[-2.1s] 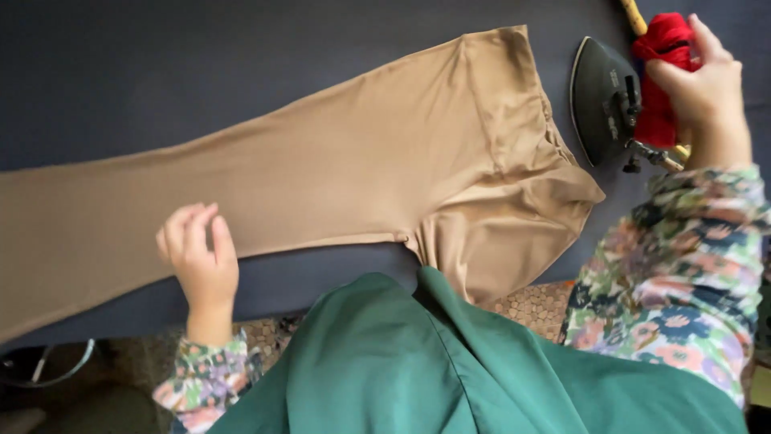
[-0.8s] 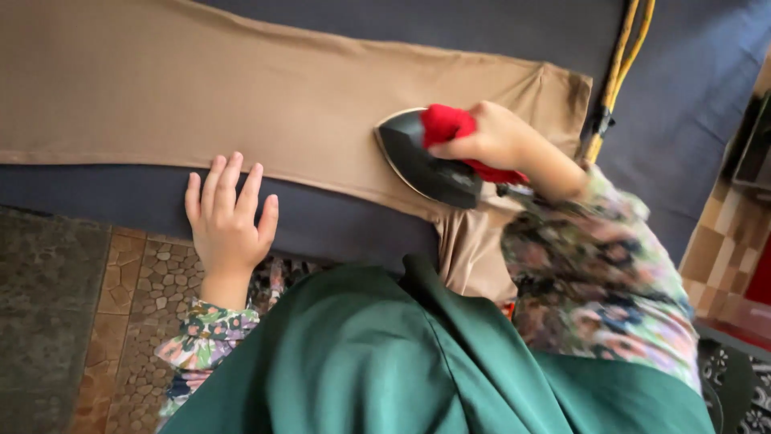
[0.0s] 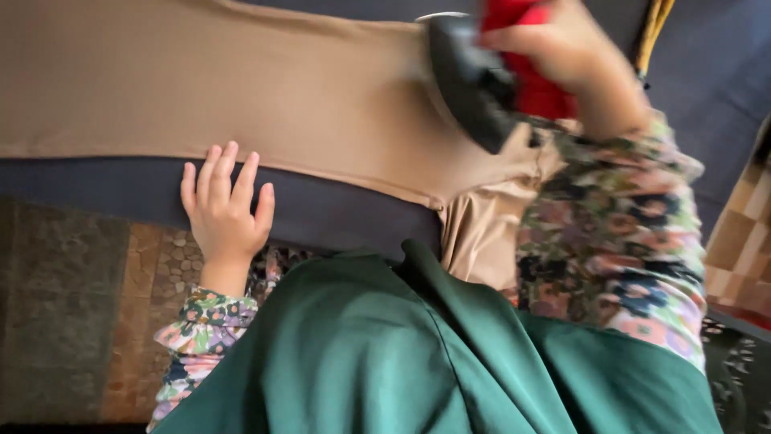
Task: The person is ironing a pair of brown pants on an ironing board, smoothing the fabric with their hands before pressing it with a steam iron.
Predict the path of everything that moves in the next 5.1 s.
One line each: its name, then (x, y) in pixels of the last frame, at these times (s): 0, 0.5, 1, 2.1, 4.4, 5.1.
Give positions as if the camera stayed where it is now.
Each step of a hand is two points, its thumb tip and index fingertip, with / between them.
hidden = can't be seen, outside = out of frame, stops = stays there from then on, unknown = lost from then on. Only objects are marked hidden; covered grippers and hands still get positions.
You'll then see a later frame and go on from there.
brown pants: (307, 96) (307, 96) (307, 96) (307, 96) outside outside
steam iron with red cloth-wrapped handle: (492, 78) (471, 131) (599, 88) (562, 112) hidden (634, 128)
right hand: (481, 45)/(487, 39) (458, 129)/(509, 124) (600, 42)/(626, 40) (553, 95)/(595, 101) outside outside/(509, 16)

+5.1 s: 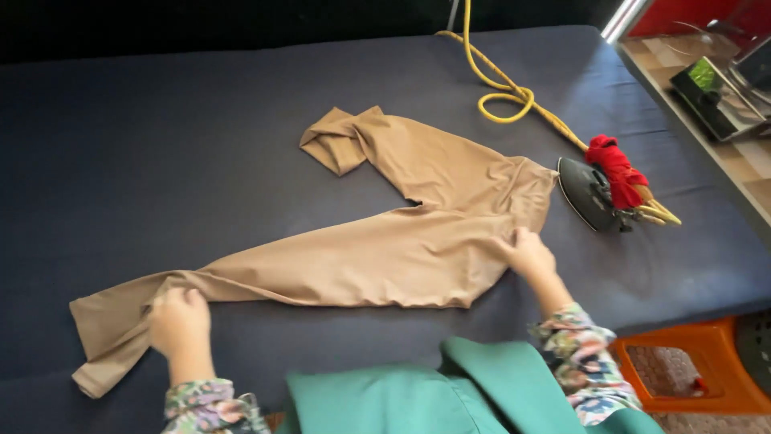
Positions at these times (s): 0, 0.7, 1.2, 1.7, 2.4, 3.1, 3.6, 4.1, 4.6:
brown pants: (379, 247) (402, 286) (452, 343) (481, 359) (465, 358) (463, 352) (461, 349) (426, 342) (447, 377)
left hand: (197, 291)/(183, 293) (96, 377)/(81, 382) outside outside outside unknown
right hand: (492, 239)/(516, 234) (526, 286)/(543, 282) (661, 317)/(664, 308) (676, 360)/(670, 355) (700, 359)/(710, 366) unknown

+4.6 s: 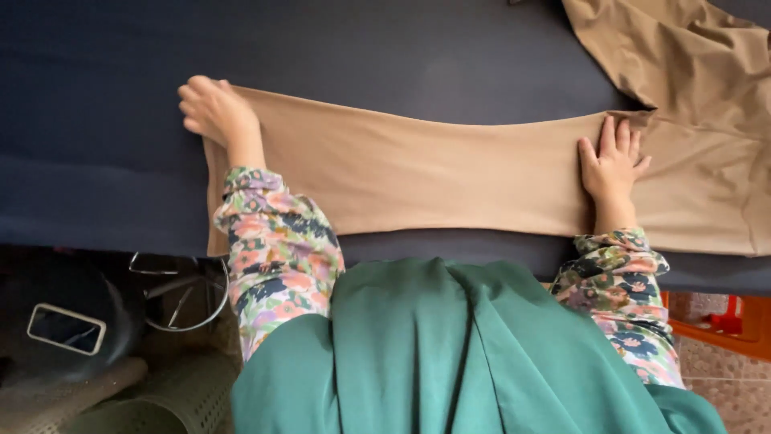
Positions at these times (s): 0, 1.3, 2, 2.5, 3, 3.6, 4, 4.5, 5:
brown pants: (506, 175) (490, 160) stops
steam iron with red cloth-wrapped handle: outside outside outside outside outside outside outside (701, 149) (510, 189)
left hand: (220, 84)/(208, 87) (335, 178)/(319, 150) (663, 152)/(658, 115) (711, 160)/(725, 124) (763, 196)/outside (757, 257)/outside (736, 237)/(749, 226) (484, 311)/(489, 307) (262, 327)/(265, 313)
right hand: (585, 138)/(611, 115) (551, 245)/(578, 201) (731, 214)/(768, 178) (745, 182)/outside (762, 229)/outside outside outside unknown

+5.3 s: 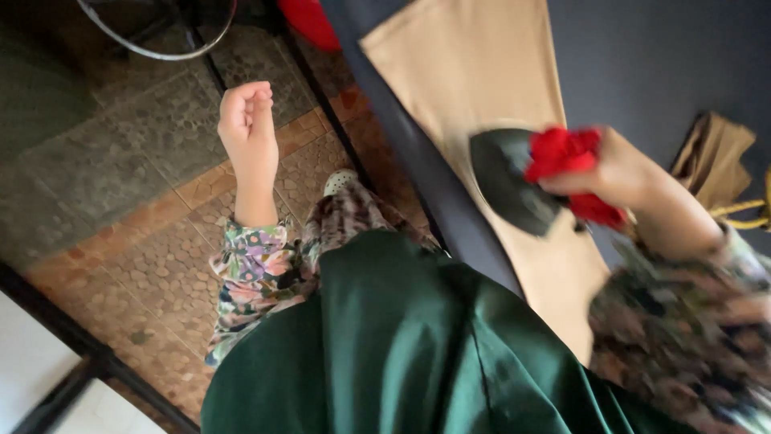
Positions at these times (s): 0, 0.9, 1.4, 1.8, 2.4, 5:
brown pants: (542, 247) (542, 247) (542, 247) (542, 247) (513, 155) hidden
steam iron with red cloth-wrapped handle: (540, 177) (480, 52) outside (508, 120) (604, 172) (682, 427)
left hand: (261, 92)/(269, 87) (252, 68)/(259, 63) (253, 65)/(258, 59) (332, 48)/(337, 39) (367, 39)/(360, 32) unknown
right hand: (544, 187)/(538, 168) (478, 54)/(498, 45) outside (507, 137)/(524, 130) (608, 153)/(611, 150) (674, 410)/(669, 404)

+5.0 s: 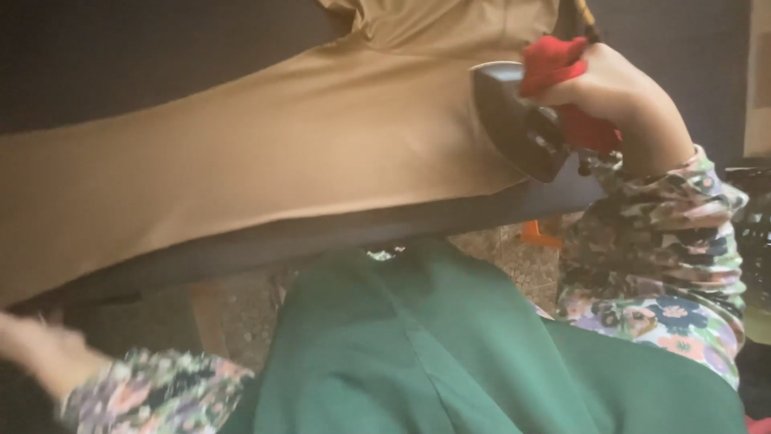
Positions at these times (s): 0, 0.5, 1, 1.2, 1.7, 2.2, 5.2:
brown pants: hidden (301, 141) (304, 127) (305, 122) (262, 261) (273, 190) (270, 251)
steam iron with red cloth-wrapped handle: (540, 115) (444, 164) (653, 127) (647, 122) (686, 33) stops
right hand: (530, 99)/(530, 92) (433, 176)/(468, 161) (654, 79)/(660, 82) (657, 79)/(662, 80) (458, 164)/(481, 161) (388, 46)/(393, 8) unknown

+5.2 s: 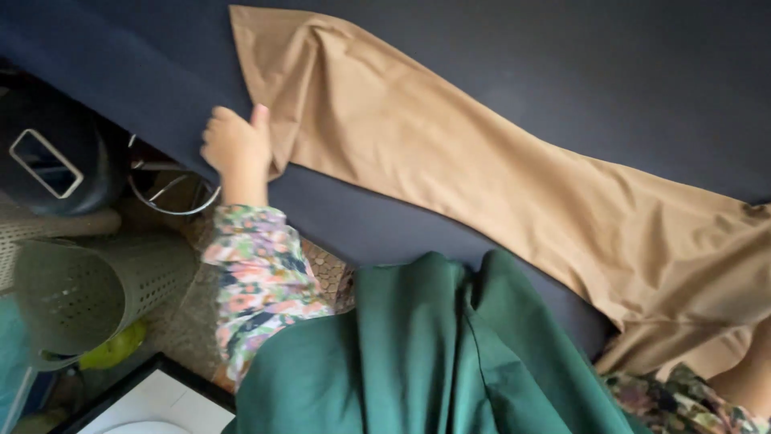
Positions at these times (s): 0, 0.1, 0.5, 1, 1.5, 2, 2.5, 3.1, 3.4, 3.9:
brown pants: (530, 199) (512, 212) (523, 383) outside (560, 154) outside outside stops
left hand: (261, 111)/(224, 117) (250, 96)/(231, 106) (207, 80)/(188, 60) (275, 74)/(224, 39) (299, 33)/(278, 6) (593, 107)/(599, 104) (561, 131)/(533, 93) (588, 75)/(579, 51) (601, 95)/(580, 50) (659, 58)/(656, 37)

